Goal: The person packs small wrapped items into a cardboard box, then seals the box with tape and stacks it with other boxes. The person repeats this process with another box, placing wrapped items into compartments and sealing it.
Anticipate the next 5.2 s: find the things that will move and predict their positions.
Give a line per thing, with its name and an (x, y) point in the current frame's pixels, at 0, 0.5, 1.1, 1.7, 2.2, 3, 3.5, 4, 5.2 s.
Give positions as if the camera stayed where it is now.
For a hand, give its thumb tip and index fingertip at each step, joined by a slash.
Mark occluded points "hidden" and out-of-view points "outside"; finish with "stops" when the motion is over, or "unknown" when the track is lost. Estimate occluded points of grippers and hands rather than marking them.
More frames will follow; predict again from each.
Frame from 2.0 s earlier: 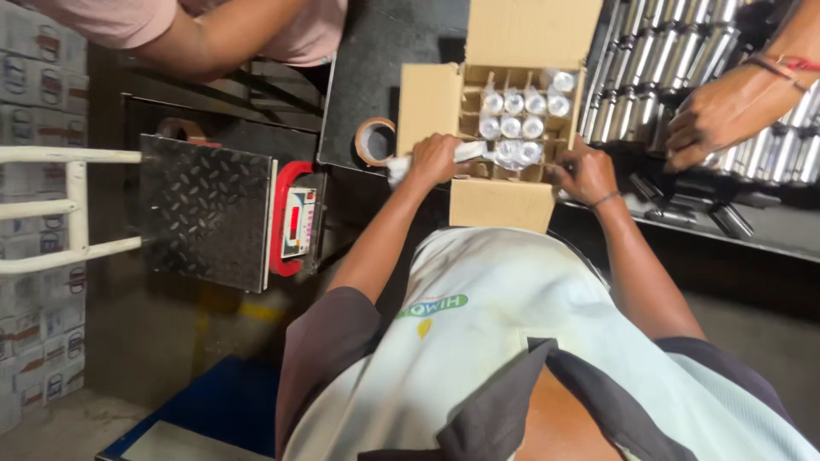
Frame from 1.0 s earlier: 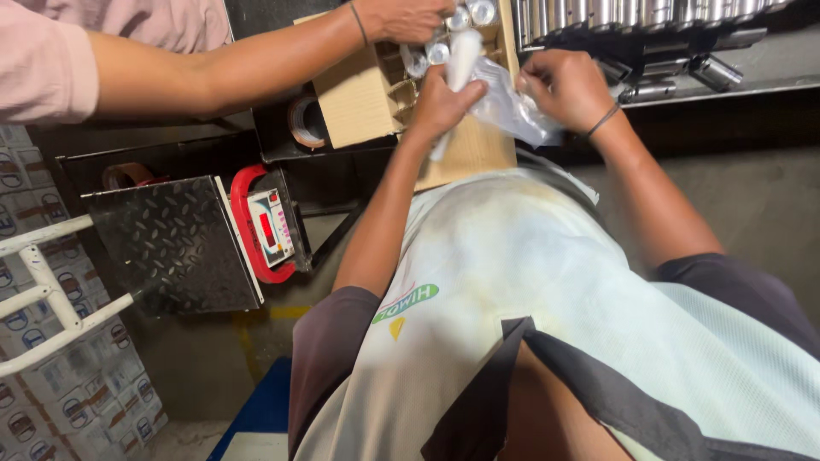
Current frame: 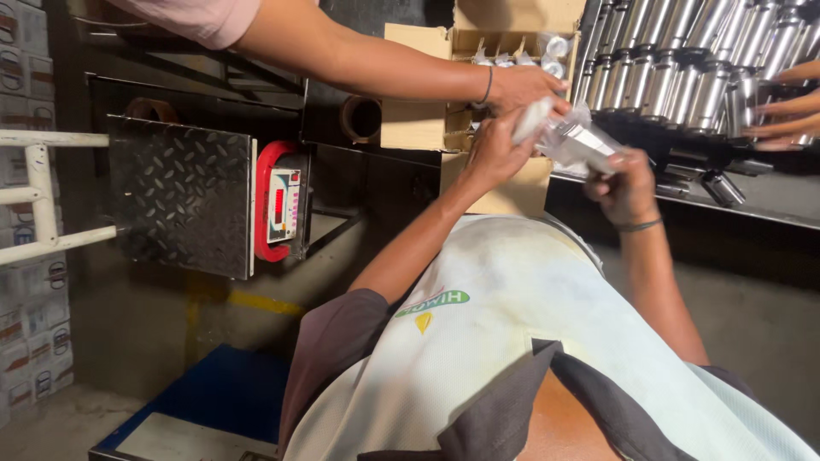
bundle of white plastic bags: (528, 124) (445, 178) (454, 162) (519, 131) (503, 126) (506, 153) (442, 181) (423, 189) (525, 124)
shiny steel cylinder: (592, 145) (552, 203) (493, 147) hidden hidden hidden hidden hidden hidden
shiny steel cylinder: hidden hidden hidden hidden hidden (513, 119) (484, 181) (466, 140) (453, 143)
clear plastic bag: (570, 138) (521, 197) (492, 151) hidden hidden hidden hidden hidden hidden
clear plastic bag: hidden hidden hidden hidden (545, 130) (490, 130) (487, 183) (471, 147) hidden
left hand: (543, 134)/(541, 114) (476, 150)/(472, 154) (474, 145)/(473, 129) (532, 137)/(529, 128) (521, 124)/(510, 121) (518, 149)/(518, 147) (457, 166)/(456, 170) (433, 159)/(433, 165) (546, 128)/(537, 125)
right hand: (606, 150)/(593, 156) (540, 201)/(538, 185) (511, 160)/(510, 136) (549, 154)/(567, 129) (640, 134)/(661, 130) (520, 128)/(516, 125) (478, 167)/(461, 167) (460, 146)/(454, 136) (667, 153)/(671, 153)

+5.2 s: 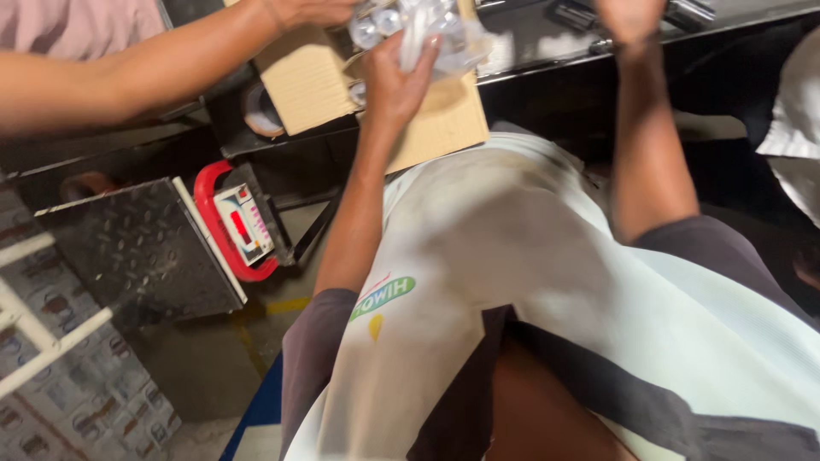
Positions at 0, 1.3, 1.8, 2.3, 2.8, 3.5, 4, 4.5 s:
bundle of white plastic bags: (413, 45) (377, 118) (439, 50) (405, 43) (378, 107) (365, 109) (424, 51) (418, 42)
shiny steel cylinder: hidden hidden hidden hidden (444, 67) (406, 55) hidden hidden
clear plastic bag: (459, 45) (406, 64) hidden hidden hidden hidden hidden hidden
clear plastic bag: hidden hidden (477, 53) (445, 31) (419, 64) (399, 56) hidden hidden
clear plastic bag: hidden hidden hidden hidden hidden hidden (444, 72) (464, 36)
left hand: (433, 40)/(427, 39) (386, 96)/(393, 86) (446, 59)/(425, 50) (425, 41)/(420, 45) (386, 69)/(391, 74) (373, 88)/(380, 80) (431, 54)/(426, 51) (441, 43)/(437, 42)
right hand: (588, 2)/(593, 0) (414, 86)/(427, 63) (464, 68)/(470, 40) unknown

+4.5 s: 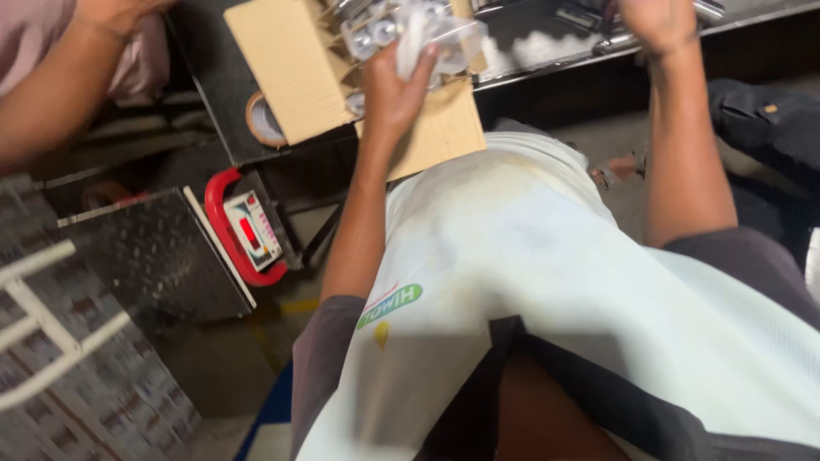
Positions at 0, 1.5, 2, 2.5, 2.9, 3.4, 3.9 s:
bundle of white plastic bags: (409, 49) (446, 39) (410, 49) (425, 39) (423, 67) (389, 111) (386, 118)
clear plastic bag: hidden (478, 51) (452, 50) (465, 41) (454, 47) (456, 41) (450, 34)
left hand: (431, 50)/(428, 49) (452, 53)/(443, 33) (429, 52)/(425, 54) (445, 32)/(437, 35) (446, 49)/(449, 33) (393, 72)/(392, 80) (384, 85)/(385, 80)

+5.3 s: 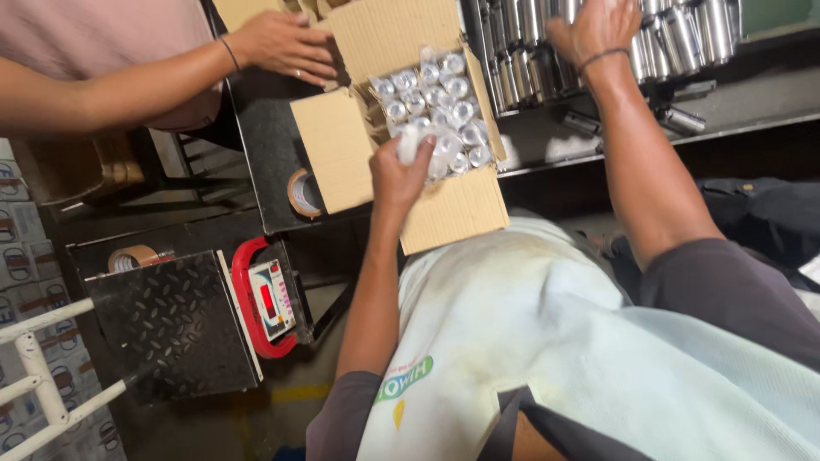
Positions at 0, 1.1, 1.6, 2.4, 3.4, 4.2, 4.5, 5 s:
bundle of white plastic bags: (407, 146) (392, 241) (425, 199) (421, 164) (416, 160) (416, 169) (419, 165) (405, 206)
shiny steel cylinder: hidden hidden hidden hidden (501, 86) (501, 83) (506, 118) (463, 162)
clear plastic bag: (442, 147) (411, 168) hidden hidden hidden hidden hidden hidden
clear plastic bag: hidden hidden (433, 167) (460, 185) (447, 144) (450, 151) (456, 148) (437, 166)
left hand: (426, 139)/(418, 144) (379, 205)/(383, 212) (409, 174)/(414, 162) (444, 166)/(433, 164) (433, 155)/(427, 156) (434, 162)/(428, 159) (435, 157)/(430, 157) (407, 170)/(418, 177)
right hand: (558, 26)/(586, 9) (404, 162)/(393, 152) (433, 149)/(442, 149) (478, 166)/(481, 128) (507, 118)/(526, 109) (494, 93)/(506, 109) (527, 119)/(512, 140) (456, 166)/(451, 146)

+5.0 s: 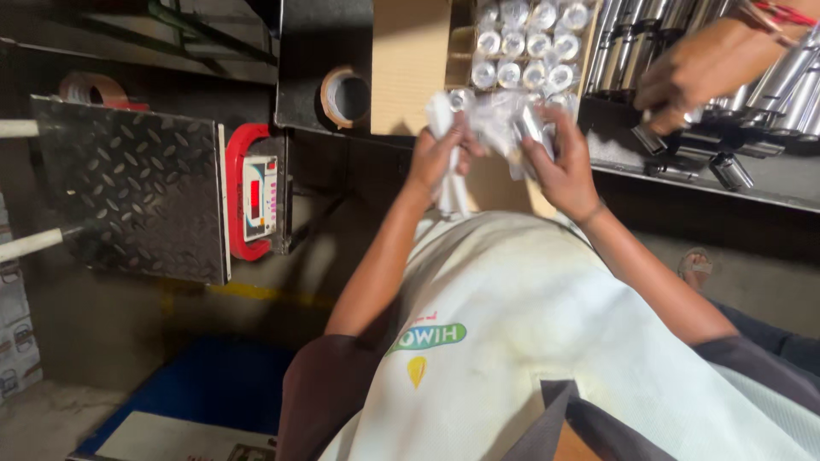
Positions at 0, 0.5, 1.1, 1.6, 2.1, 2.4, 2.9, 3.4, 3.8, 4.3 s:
bundle of white plastic bags: (447, 154) (421, 173) (458, 132) (486, 111) (495, 124) (495, 146) (425, 159) (435, 135) (490, 117) (491, 94)
shiny steel cylinder: (532, 132) (485, 92) hidden hidden hidden hidden hidden hidden hidden hidden
shiny steel cylinder: hidden hidden (702, 76) (702, 76) (549, 106) (512, 103) (468, 69) hidden hidden hidden
shiny steel cylinder: hidden hidden hidden hidden hidden hidden hidden hidden (709, 76) (673, 79)
clear plastic bag: (500, 124) (482, 106) hidden hidden hidden hidden hidden hidden hidden hidden
clear plastic bag: hidden hidden (532, 135) (531, 123) (527, 121) (461, 107) (460, 72) hidden hidden hidden
clear plastic bag: hidden hidden hidden hidden hidden hidden hidden hidden (511, 154) (532, 114)
left hand: (466, 116)/(473, 128) (431, 140)/(432, 144) (491, 110)/(489, 105) (504, 112)/(488, 111) (525, 121)/(523, 123) (501, 153)/(507, 128) (430, 116)/(435, 129) (445, 121)/(448, 105) (512, 120)/(508, 118) (509, 102)/(493, 105)
right hand: (521, 133)/(523, 109) (479, 102)/(488, 91) (524, 110)/(533, 109) (643, 99)/(686, 98) (544, 122)/(540, 101) (540, 101)/(546, 92) (467, 79)/(462, 65) (483, 102)/(483, 87) (531, 145)/(540, 106) (651, 101)/(651, 115)

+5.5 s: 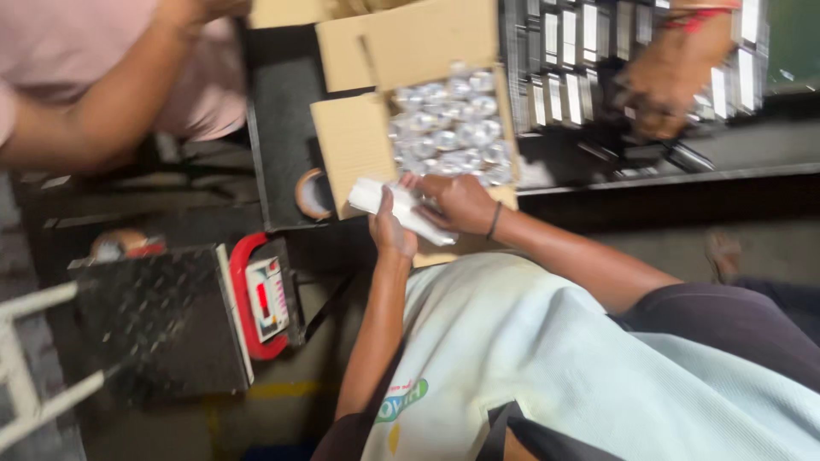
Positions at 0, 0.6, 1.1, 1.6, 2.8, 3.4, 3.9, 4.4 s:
cardboard box with dividers: (448, 134) (448, 134) (448, 134) (448, 134) (436, 164) (416, 190) (420, 186) (425, 173)
bundle of white plastic bags: (400, 211) (445, 173) (441, 171) (455, 175) (380, 213) (334, 216) (366, 222) (380, 227)
shiny steel cylinder: hidden hidden (685, 89) (493, 153) hidden hidden hidden hidden
left hand: (397, 192)/(399, 182) (458, 177)/(452, 180) (462, 166)/(454, 168) (460, 163)/(464, 159) (400, 202)/(381, 203) (378, 192)/(351, 151) (412, 188)/(401, 161) (433, 185)/(423, 159)
right hand: (425, 176)/(424, 161) (515, 179)/(521, 146) (635, 113)/(668, 105) (492, 173)/(484, 143) (487, 195)/(503, 187) (422, 228)/(430, 193) (437, 204)/(444, 146) (325, 197)/(326, 186)

